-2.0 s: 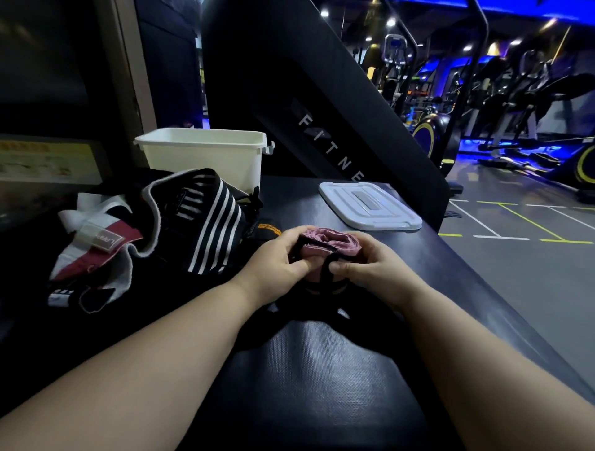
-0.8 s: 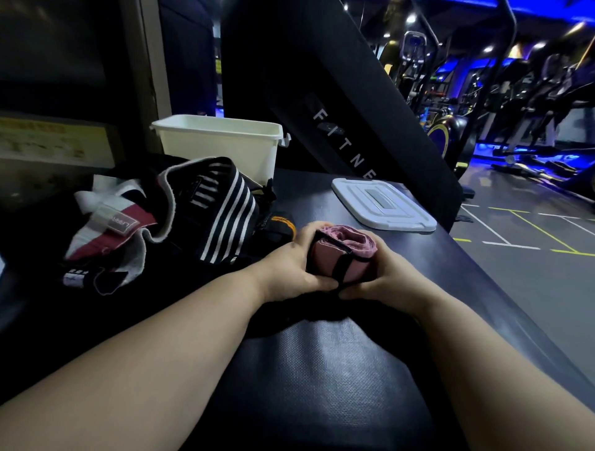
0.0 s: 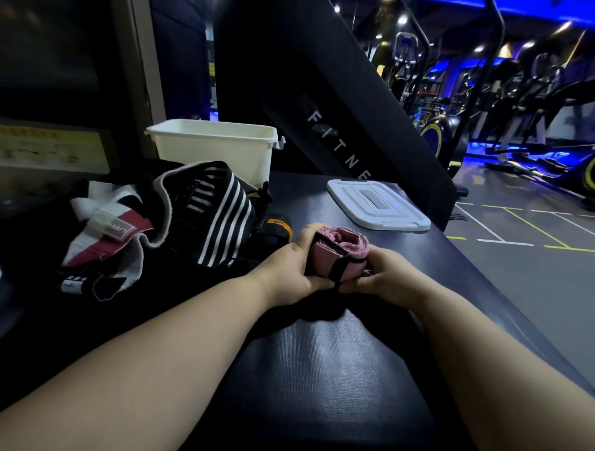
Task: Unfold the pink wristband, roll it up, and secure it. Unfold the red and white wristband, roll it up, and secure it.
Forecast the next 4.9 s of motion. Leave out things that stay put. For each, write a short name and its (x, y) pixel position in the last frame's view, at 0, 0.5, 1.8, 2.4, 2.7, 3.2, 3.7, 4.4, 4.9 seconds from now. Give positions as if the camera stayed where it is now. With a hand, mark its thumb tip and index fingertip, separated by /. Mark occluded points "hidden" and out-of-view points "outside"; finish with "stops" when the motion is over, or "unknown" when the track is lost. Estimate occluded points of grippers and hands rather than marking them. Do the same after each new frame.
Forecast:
pink wristband with black trim: (337, 256) (355, 258) (415, 232) (416, 230) (415, 232) (421, 236) stops
red and white wristband: (107, 226) (107, 226) (107, 226) (107, 226) (107, 226) (107, 226) (107, 226) (114, 209) (123, 207)
left hand: (330, 282)/(326, 224) (362, 283)/(355, 231) (419, 238)/(420, 206) (423, 238)/(420, 210) (417, 237)/(412, 220) (352, 233)/(346, 224) (172, 215)/(173, 208) (127, 212)/(100, 211) (120, 206)/(126, 204)
right hand: (341, 292)/(337, 260) (363, 287)/(358, 252) (428, 242)/(432, 218) (432, 241)/(438, 215) (435, 237)/(447, 228) (389, 223)/(397, 243) (232, 215)/(244, 230) (151, 208)/(163, 200) (130, 215)/(148, 191)

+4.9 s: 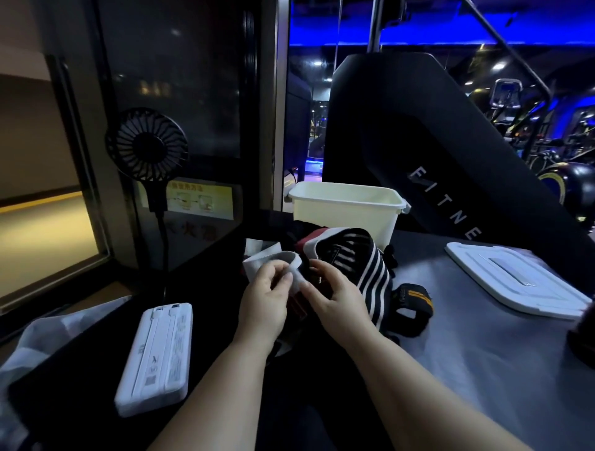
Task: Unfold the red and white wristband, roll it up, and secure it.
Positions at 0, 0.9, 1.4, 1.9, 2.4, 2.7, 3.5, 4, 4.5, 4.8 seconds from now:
red and white wristband: (282, 267) (325, 277) (321, 275) (321, 271) (335, 274) (334, 271) (415, 303) (467, 433) outside outside
left hand: (288, 270)/(293, 269) (321, 284)/(296, 277) (323, 289)/(314, 289) (306, 267)/(323, 262) (317, 277)/(325, 255) (324, 280)/(327, 273) (413, 312)/(394, 293) (435, 384)/(437, 391) (573, 423)/(528, 426) (564, 431)/(544, 438)
right hand: (299, 280)/(308, 257) (364, 254)/(361, 255) (337, 270)/(349, 236) (320, 293)/(338, 251) (352, 280)/(347, 248) (332, 281)/(338, 253) (432, 309)/(425, 284) (552, 449)/(574, 418) outside outside

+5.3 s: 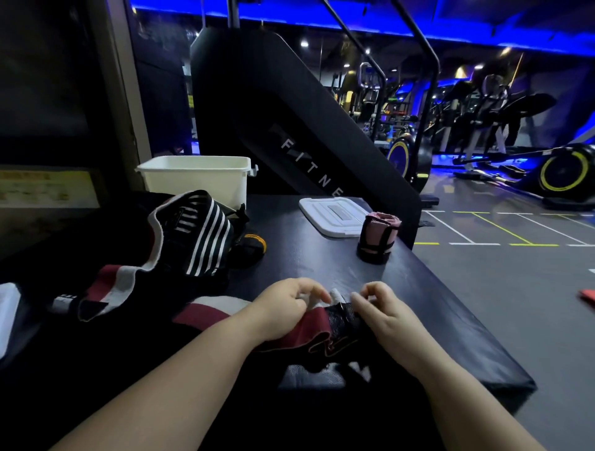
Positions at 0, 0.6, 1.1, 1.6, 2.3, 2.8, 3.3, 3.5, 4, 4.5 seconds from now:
red and white wristband: (302, 328) (327, 320) (337, 328) (323, 329) (319, 330) (289, 333) (294, 336) (304, 338) (287, 342) (277, 343)
left hand: (303, 303)/(330, 304) (324, 313)/(326, 303) (339, 323)/(333, 307) (312, 318)/(322, 309) (319, 320)/(323, 309) (302, 315)/(282, 297) (302, 317)/(307, 288) (304, 329)/(311, 300) (285, 336)/(287, 304) (280, 326)/(277, 299)
right hand: (346, 298)/(356, 301) (413, 299)/(414, 287) (431, 307)/(440, 293) (450, 309)/(453, 303) (376, 287)/(373, 276) (354, 330)/(334, 296) (348, 335)/(329, 298) (342, 337)/(327, 301) (351, 344)/(336, 302) (334, 338)/(334, 304)

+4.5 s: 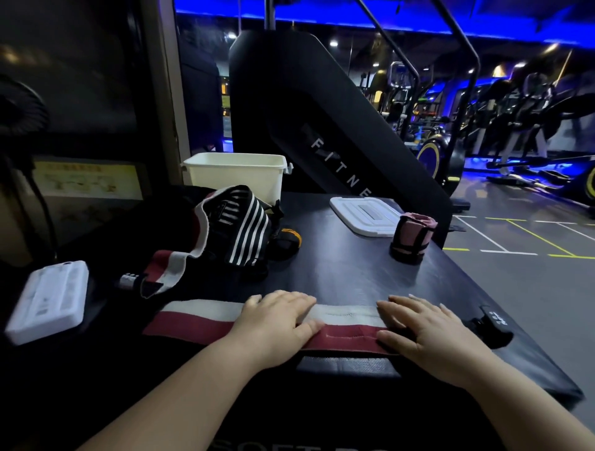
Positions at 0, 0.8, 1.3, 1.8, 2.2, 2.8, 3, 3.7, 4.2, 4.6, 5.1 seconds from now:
red and white wristband: (196, 246) (195, 231) (199, 227) (194, 218) (191, 215) (187, 218) (185, 222) (185, 222) (226, 196) (302, 226) (349, 248)
left hand: (322, 315)/(316, 290) (181, 252)/(178, 233) (183, 248)/(184, 255) (168, 235)/(173, 240) (164, 231)/(166, 231) (165, 217)/(165, 237) (172, 226)/(152, 235) (176, 233)/(164, 205) (221, 186)/(231, 208) (293, 228)/(282, 193) (332, 248)/(331, 221)
right hand: (375, 330)/(372, 300) (234, 249)/(230, 241) (204, 226)/(204, 207) (197, 212)/(201, 222) (193, 217)/(196, 218) (181, 246)/(183, 241) (168, 253)/(176, 247) (188, 200)/(182, 219) (222, 197)/(226, 207) (316, 232)/(318, 220) (371, 259)/(365, 259)

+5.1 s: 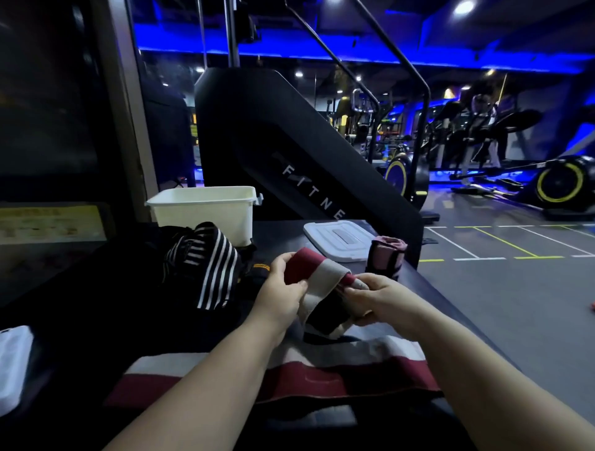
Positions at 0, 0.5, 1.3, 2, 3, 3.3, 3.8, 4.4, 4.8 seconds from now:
red and white wristband: (321, 281) (330, 299) (347, 313) (343, 298) (328, 309) (326, 319) (328, 318) (334, 320) (332, 321)
left hand: (303, 284)/(300, 256) (283, 293)/(283, 257) (330, 318)/(328, 297) (322, 320)/(324, 301) (301, 302)/(303, 276) (291, 305)/(310, 294) (288, 318)/(312, 305) (308, 318)/(311, 300) (312, 321)/(307, 293)
right hand: (343, 292)/(336, 293) (389, 290)/(378, 261) (382, 314)/(389, 279) (391, 292)/(390, 291) (365, 298)/(379, 281) (363, 316)/(377, 300) (382, 306)/(367, 292) (406, 318)/(420, 300) (405, 318)/(408, 295)

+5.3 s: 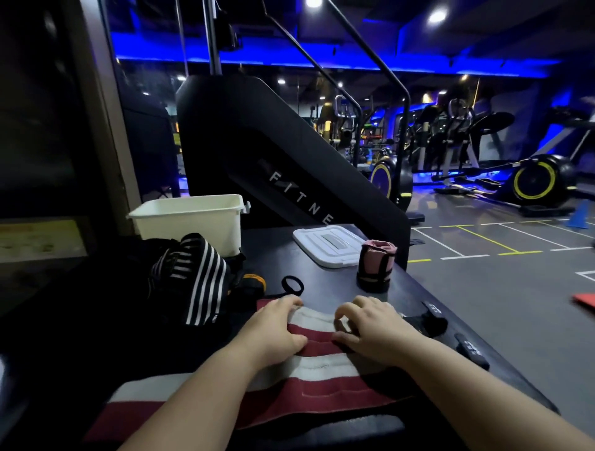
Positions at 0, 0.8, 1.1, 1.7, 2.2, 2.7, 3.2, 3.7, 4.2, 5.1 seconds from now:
red and white wristband: (314, 332) (306, 333) (302, 336) (293, 336) (287, 336) (276, 339) (273, 341) (260, 347) (271, 347) (287, 332)
left hand: (304, 333)/(304, 294) (288, 316)/(288, 306) (284, 323)/(281, 308) (278, 346)/(283, 323) (272, 323)/(251, 312) (255, 340)/(236, 327) (232, 357)/(225, 335) (210, 354)/(175, 347) (206, 347)/(182, 342) (212, 320)/(204, 320)
right hand: (330, 331)/(333, 316) (331, 332)/(325, 304) (331, 334)/(324, 307) (332, 336)/(322, 317) (331, 336)/(321, 319) (331, 338)/(320, 320) (332, 337)/(319, 320) (312, 349)/(304, 329) (336, 340)/(344, 312) (374, 296)/(389, 303)

